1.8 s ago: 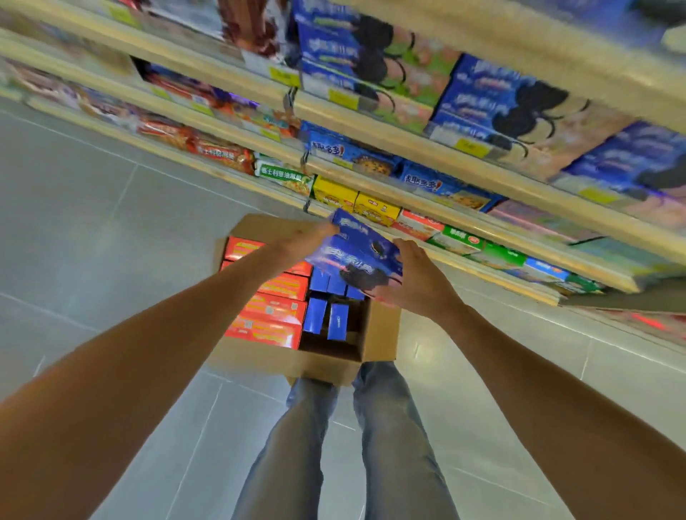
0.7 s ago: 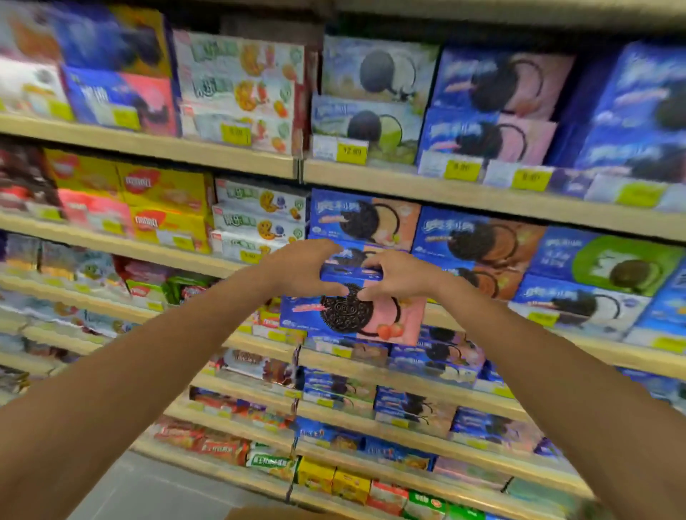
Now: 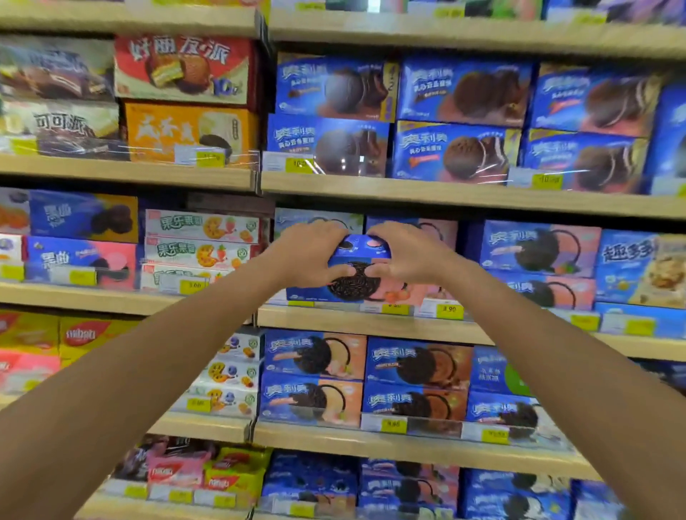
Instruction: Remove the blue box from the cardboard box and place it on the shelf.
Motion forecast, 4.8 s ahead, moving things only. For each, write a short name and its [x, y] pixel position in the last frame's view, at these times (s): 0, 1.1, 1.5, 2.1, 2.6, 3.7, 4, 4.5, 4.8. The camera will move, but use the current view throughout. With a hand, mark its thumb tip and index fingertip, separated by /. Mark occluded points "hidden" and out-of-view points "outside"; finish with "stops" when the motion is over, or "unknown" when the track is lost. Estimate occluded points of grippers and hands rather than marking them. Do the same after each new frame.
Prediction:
blue and pink Oreo box: [356, 277] [417, 236] [413, 233] [419, 236] [421, 236] hidden hidden hidden hidden
left hand: [355, 267]/[348, 233] [405, 245]/[399, 209] [389, 234]/[367, 204] [379, 232]/[369, 235] [375, 249]/[370, 241] [284, 467]/[285, 437] outside outside outside
right hand: [365, 269]/[365, 234] [433, 248]/[428, 220] [433, 246]/[426, 221] [436, 267]/[438, 248] [434, 276]/[434, 259] [312, 455]/[308, 431] outside outside outside

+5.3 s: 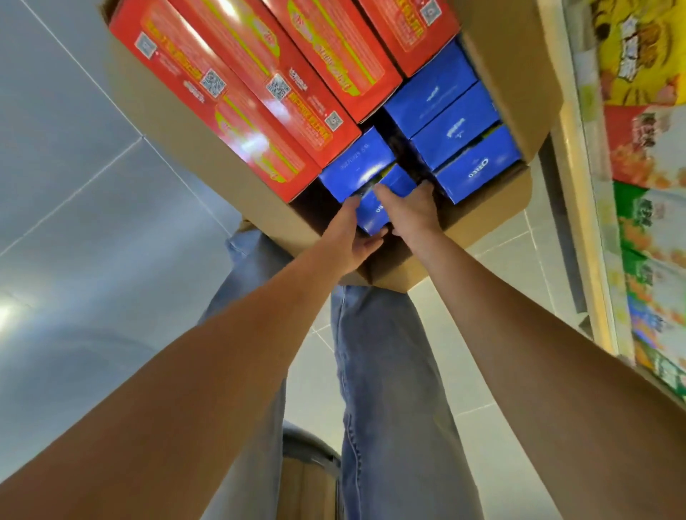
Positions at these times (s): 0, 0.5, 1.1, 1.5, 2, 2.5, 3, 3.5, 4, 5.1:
green and blue Oreo box: [384, 199] [389, 240] [617, 449] hidden hidden hidden hidden hidden hidden hidden
left hand: [367, 199]/[376, 206] [380, 265]/[386, 259] [403, 387]/[429, 359] unknown
right hand: [377, 184]/[412, 183] [406, 229]/[407, 249] [550, 262]/[477, 278] unknown

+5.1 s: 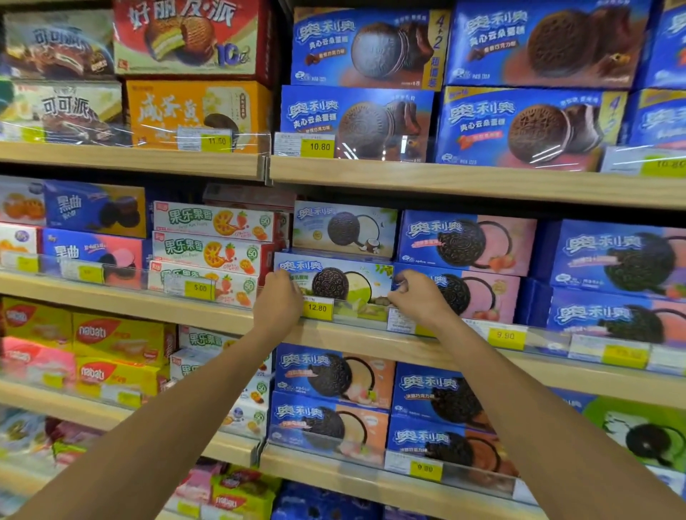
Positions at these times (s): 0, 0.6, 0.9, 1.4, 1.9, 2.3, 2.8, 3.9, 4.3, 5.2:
left hand: [291, 279]/[290, 283] [301, 287]/[299, 274] [308, 341]/[319, 332] outside outside outside outside outside outside outside
right hand: [390, 293]/[395, 279] [391, 291]/[385, 282] [352, 360]/[344, 340] outside outside outside outside outside outside outside/[281, 502]

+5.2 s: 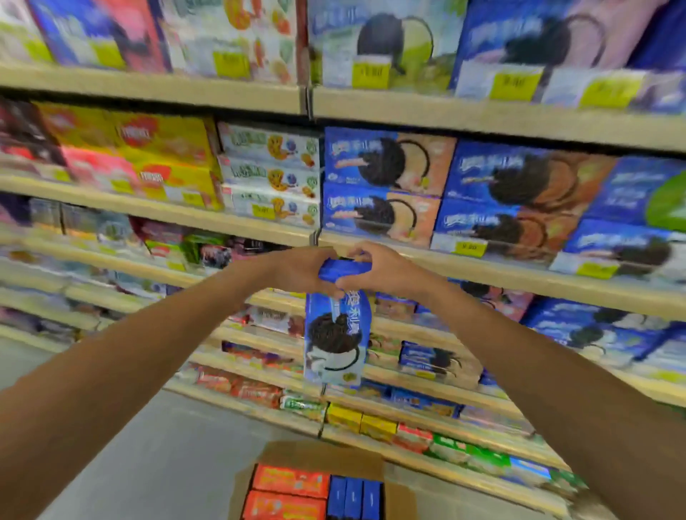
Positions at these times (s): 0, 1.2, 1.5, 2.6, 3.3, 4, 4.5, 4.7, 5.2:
blue and white Oreo box: [338, 324] outside outside outside stops
left hand: [346, 294]/[337, 274] outside outside outside outside [309, 296]/[314, 301] [340, 471]/[345, 478] [362, 506]/[363, 509] [367, 506]/[368, 509]
right hand: [335, 279]/[344, 255] outside outside outside outside [341, 300]/[336, 305] [369, 465]/[369, 473] [374, 492]/[373, 490] [374, 493]/[368, 467]

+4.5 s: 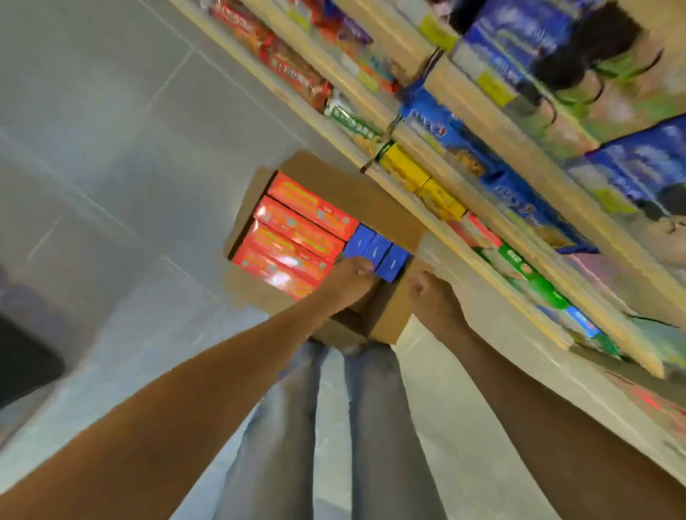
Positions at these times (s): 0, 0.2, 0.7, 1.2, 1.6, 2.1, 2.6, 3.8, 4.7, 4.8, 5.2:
green and blue Oreo box: [392, 263] [392, 263] [389, 265] [386, 267] [379, 287] [361, 307] [357, 311] hidden hidden hidden hidden
left hand: [373, 274]/[376, 283] [380, 298]/[380, 302] [382, 278]/[381, 277] [379, 278]/[379, 281] [370, 301]/[372, 298] [365, 334]/[367, 326] [351, 319]/[350, 321] unknown
right hand: [414, 283]/[410, 289] [399, 288]/[398, 283] [394, 271]/[400, 245] [387, 280]/[395, 257] [383, 276]/[392, 267] [361, 295]/[365, 287] [367, 320]/[370, 323] unknown

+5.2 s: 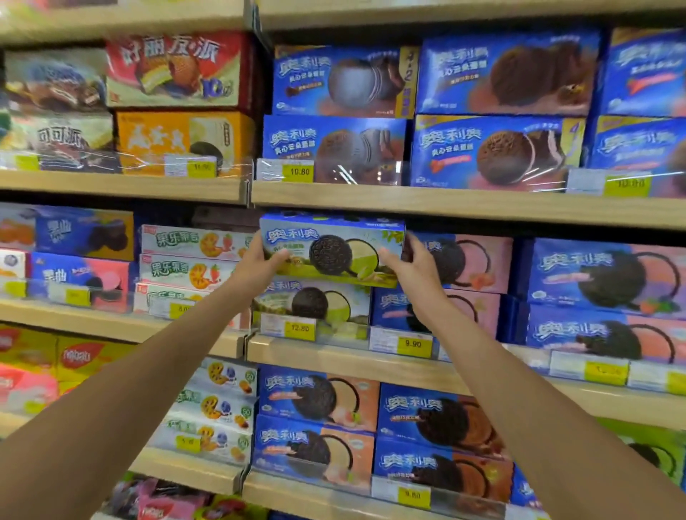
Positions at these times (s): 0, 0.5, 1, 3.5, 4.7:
left hand: [290, 248]/[283, 232] [281, 261]/[264, 245] [279, 274]/[261, 252] outside outside
right hand: [378, 249]/[391, 235] [367, 264]/[377, 251] [359, 268]/[376, 268] outside outside

